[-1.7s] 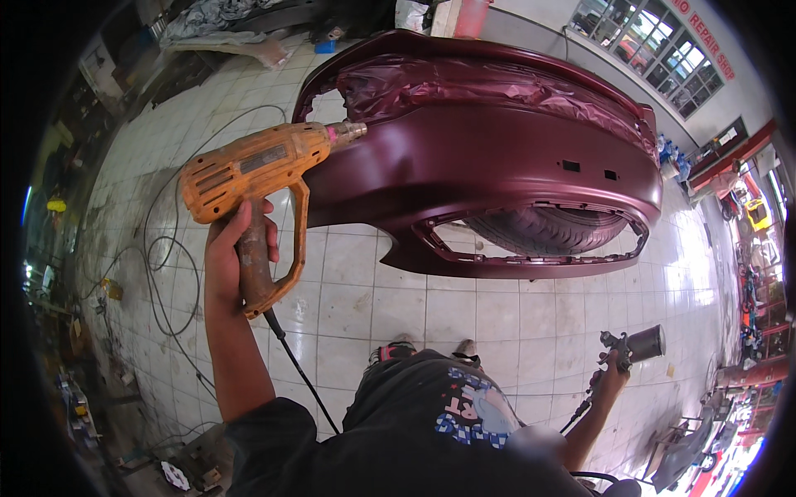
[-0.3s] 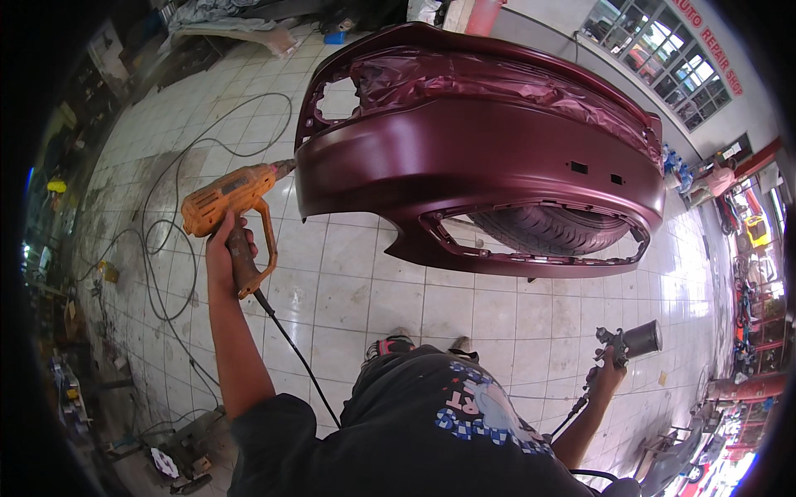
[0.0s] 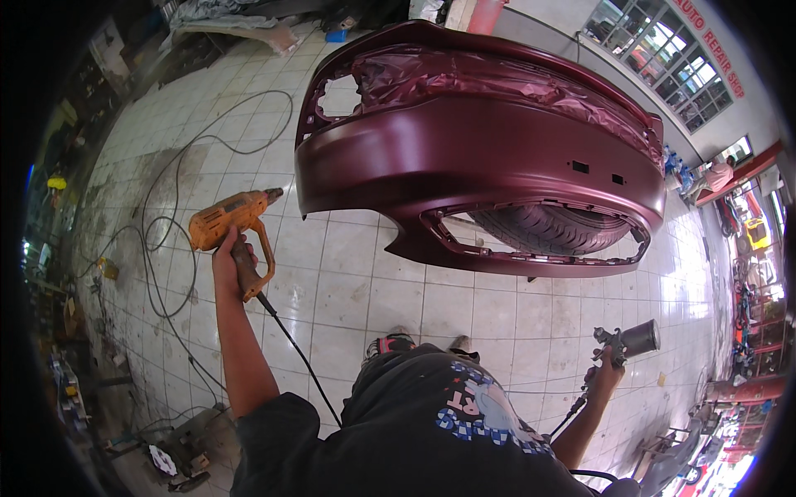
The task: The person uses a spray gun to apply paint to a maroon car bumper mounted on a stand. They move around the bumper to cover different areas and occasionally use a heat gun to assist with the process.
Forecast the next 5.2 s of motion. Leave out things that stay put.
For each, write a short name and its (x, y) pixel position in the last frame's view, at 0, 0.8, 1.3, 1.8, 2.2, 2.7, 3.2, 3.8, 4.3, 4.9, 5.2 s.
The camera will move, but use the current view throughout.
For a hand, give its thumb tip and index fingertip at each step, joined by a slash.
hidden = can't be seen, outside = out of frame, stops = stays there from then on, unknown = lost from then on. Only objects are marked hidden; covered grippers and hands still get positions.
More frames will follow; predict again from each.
orange heat gun: (229, 217) (244, 233) (396, 236) (512, 200) (536, 269) (440, 285) (374, 256) (456, 291) (611, 326) (631, 301) (650, 289)
metal paint spray gun with cup: (622, 343) (623, 348) (628, 370) (605, 380) (607, 376) (597, 364) (585, 375) (596, 400) (621, 412) (642, 374) (659, 338)
left hand: (232, 225)/(243, 237) (253, 253)/(262, 261) (409, 278)/(392, 264) (514, 234)/(501, 222) (535, 302)/(527, 288) (453, 317)/(440, 303) (392, 288)/(381, 282) (468, 312)/(458, 313) (599, 353)/(601, 344) (628, 327)/(627, 320) (650, 311)/(649, 302)
right hand: (609, 346)/(604, 350) (611, 349)/(604, 355) (617, 372)/(608, 376) (596, 381)/(588, 386) (596, 377)/(589, 383) (585, 371)/(581, 373) (572, 383)/(568, 386) (582, 406)/(581, 405) (611, 420)/(614, 413) (635, 381)/(636, 375) (653, 346)/(653, 339)

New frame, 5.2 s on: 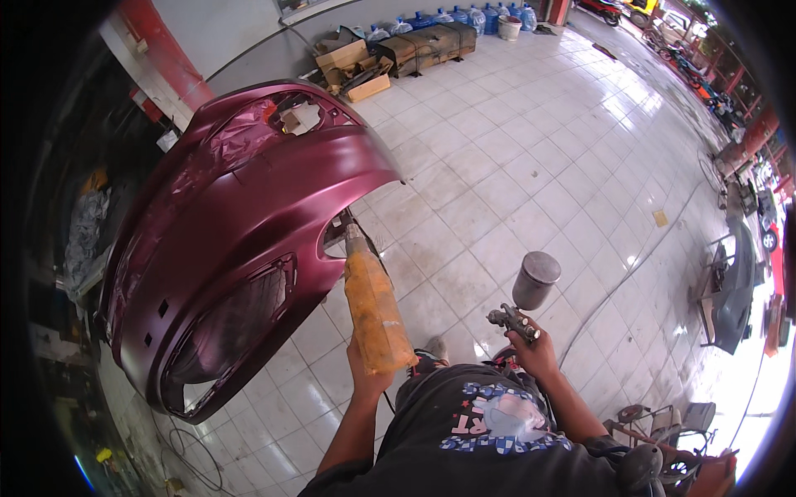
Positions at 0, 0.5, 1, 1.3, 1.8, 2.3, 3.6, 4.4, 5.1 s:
orange heat gun: (376, 308) (422, 260) (417, 222) (333, 243) (311, 211) (432, 151) (423, 179) (306, 99) (296, 70)
metal paint spray gun with cup: (522, 308) (515, 215) (518, 149) (490, 124) (447, 96) (416, 75) (424, 76) stops
left hand: (403, 340)/(389, 329) (448, 285)/(421, 272) (450, 236)/(428, 236) (377, 247)/(352, 255) (360, 211)/(335, 226) (480, 151)/(454, 154) (463, 181)/(430, 186) (354, 112)/(318, 97) (336, 83)/(308, 70)
right hand: (511, 335)/(514, 316) (516, 240)/(511, 224) (525, 170)/(516, 160) (499, 142)/(489, 134) (456, 108)/(448, 106) (431, 82)/(419, 83) (436, 82)/(429, 84) stops

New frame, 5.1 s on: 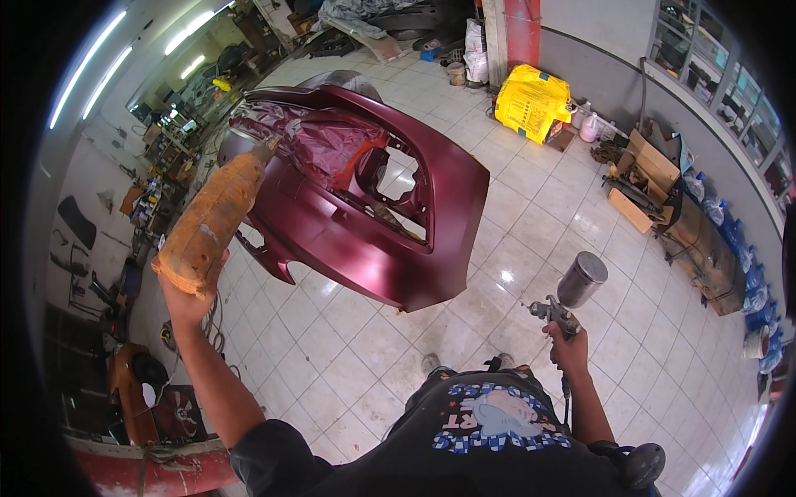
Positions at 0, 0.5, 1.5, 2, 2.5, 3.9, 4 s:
orange heat gun: (214, 220) (218, 224) (211, 232) (186, 244) (196, 269) (305, 347) (305, 347)
metal paint spray gun with cup: (565, 303) (564, 304) (563, 306) (562, 308) (555, 319) (548, 325) (549, 323)
left hand: (221, 257)/(201, 238) (223, 261)/(203, 240) (217, 273)/(198, 251) (192, 285)/(180, 270) (207, 307)/(191, 290) (281, 360)/(267, 340) (284, 360)/(271, 340)
right hand: (551, 324)/(554, 314) (551, 325)/(554, 314) (548, 327)/(552, 314) (546, 331)/(551, 315) (544, 340)/(547, 324) (531, 348)/(539, 330) (531, 346)/(540, 328)

